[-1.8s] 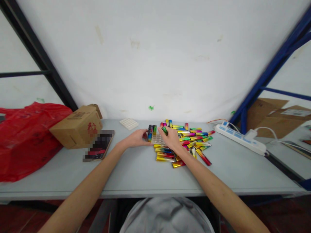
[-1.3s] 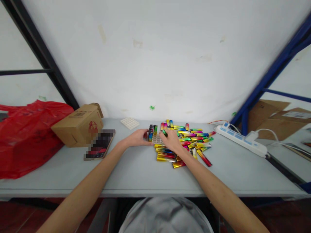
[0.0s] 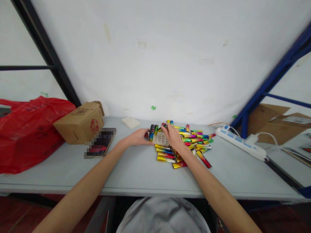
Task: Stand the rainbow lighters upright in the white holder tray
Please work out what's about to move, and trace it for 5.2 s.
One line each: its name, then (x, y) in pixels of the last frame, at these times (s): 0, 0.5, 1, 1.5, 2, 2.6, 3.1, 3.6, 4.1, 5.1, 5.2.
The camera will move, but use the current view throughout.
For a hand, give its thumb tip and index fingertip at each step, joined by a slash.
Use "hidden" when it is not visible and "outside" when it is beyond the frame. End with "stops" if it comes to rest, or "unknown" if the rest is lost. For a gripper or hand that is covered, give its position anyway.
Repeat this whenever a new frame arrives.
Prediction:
right hand: (161, 128)/(162, 129) (156, 132)/(158, 132) (165, 129)/(165, 127) (167, 129)/(167, 130) (169, 128)/(169, 130) (171, 130)/(172, 130) (174, 129)/(175, 128) (172, 120)/(172, 123) unknown

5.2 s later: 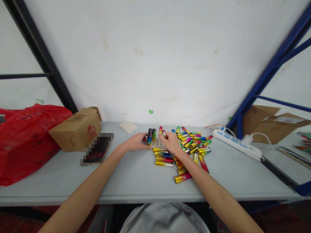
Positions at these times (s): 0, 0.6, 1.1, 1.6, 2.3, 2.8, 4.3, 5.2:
silver and gold lighter: (164, 135) (160, 135) (156, 137) (155, 136) (154, 136) (154, 136) (154, 136) hidden
blue and gold lighter: (162, 154) (162, 154) (162, 154) (162, 154) (162, 153) (161, 144) (164, 136) (160, 136)
right hand: (158, 133)/(166, 141) (156, 135)/(158, 140) (155, 136)/(157, 140) (153, 137)/(155, 138) (162, 154)/(163, 150) (158, 145)/(159, 144) (158, 134)/(161, 140) (156, 135)/(157, 139)

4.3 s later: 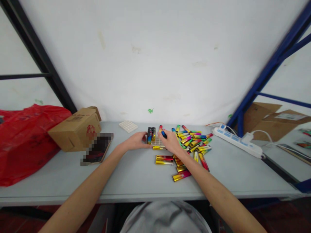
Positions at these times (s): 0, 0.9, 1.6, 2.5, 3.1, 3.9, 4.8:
blue and gold lighter: (164, 135) (159, 135) (154, 137) stops
gold lighter with black top: (159, 148) (159, 148) (159, 148) (158, 149) (155, 137) (160, 134) (162, 136)
right hand: (158, 133)/(161, 139) (155, 134)/(157, 138) (153, 138)/(156, 139) (157, 151)/(158, 148) (156, 138)/(154, 138) (157, 135)/(158, 136) (159, 133)/(160, 144)

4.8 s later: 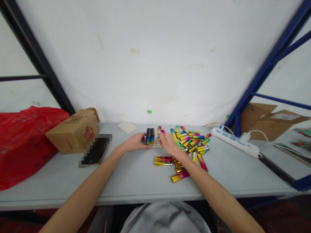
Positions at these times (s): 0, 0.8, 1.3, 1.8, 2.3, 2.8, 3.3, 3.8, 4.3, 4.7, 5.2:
gold lighter with black top: (161, 137) (161, 137) (162, 137) (163, 136) (158, 141) (153, 141) stops
silver and gold lighter: hidden hidden hidden hidden hidden hidden hidden hidden (180, 133) (179, 132) (174, 126)
right hand: (158, 134)/(159, 145) (160, 131)/(161, 144) (158, 132)/(159, 143) (157, 132)/(157, 138) (151, 137)/(157, 141) (150, 140)/(154, 140) (150, 142)/(153, 141) (154, 136)/(159, 140) (177, 135)/(183, 129) (175, 135)/(182, 128) (170, 129)/(172, 121)

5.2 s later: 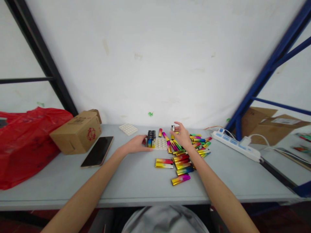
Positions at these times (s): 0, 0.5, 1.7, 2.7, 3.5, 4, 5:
silver and gold lighter: (175, 129) (171, 131) (167, 135) (159, 139) stops
right hand: (171, 132)/(173, 124) (166, 129)/(169, 136) (162, 135)/(168, 141) (159, 139)/(160, 141) (172, 136)/(171, 136) (178, 137)/(174, 134) (167, 128)/(169, 136)

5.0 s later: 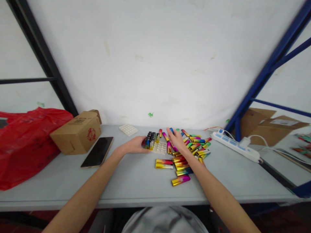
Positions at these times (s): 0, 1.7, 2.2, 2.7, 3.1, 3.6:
blue and gold lighter: (172, 131) (166, 135) (164, 136) (160, 138) (158, 138) (157, 139)
right hand: (167, 128)/(169, 136) (161, 133)/(161, 137) (159, 135)/(162, 141) (157, 139)/(159, 141) (156, 141)/(160, 142) (165, 139)/(164, 139)

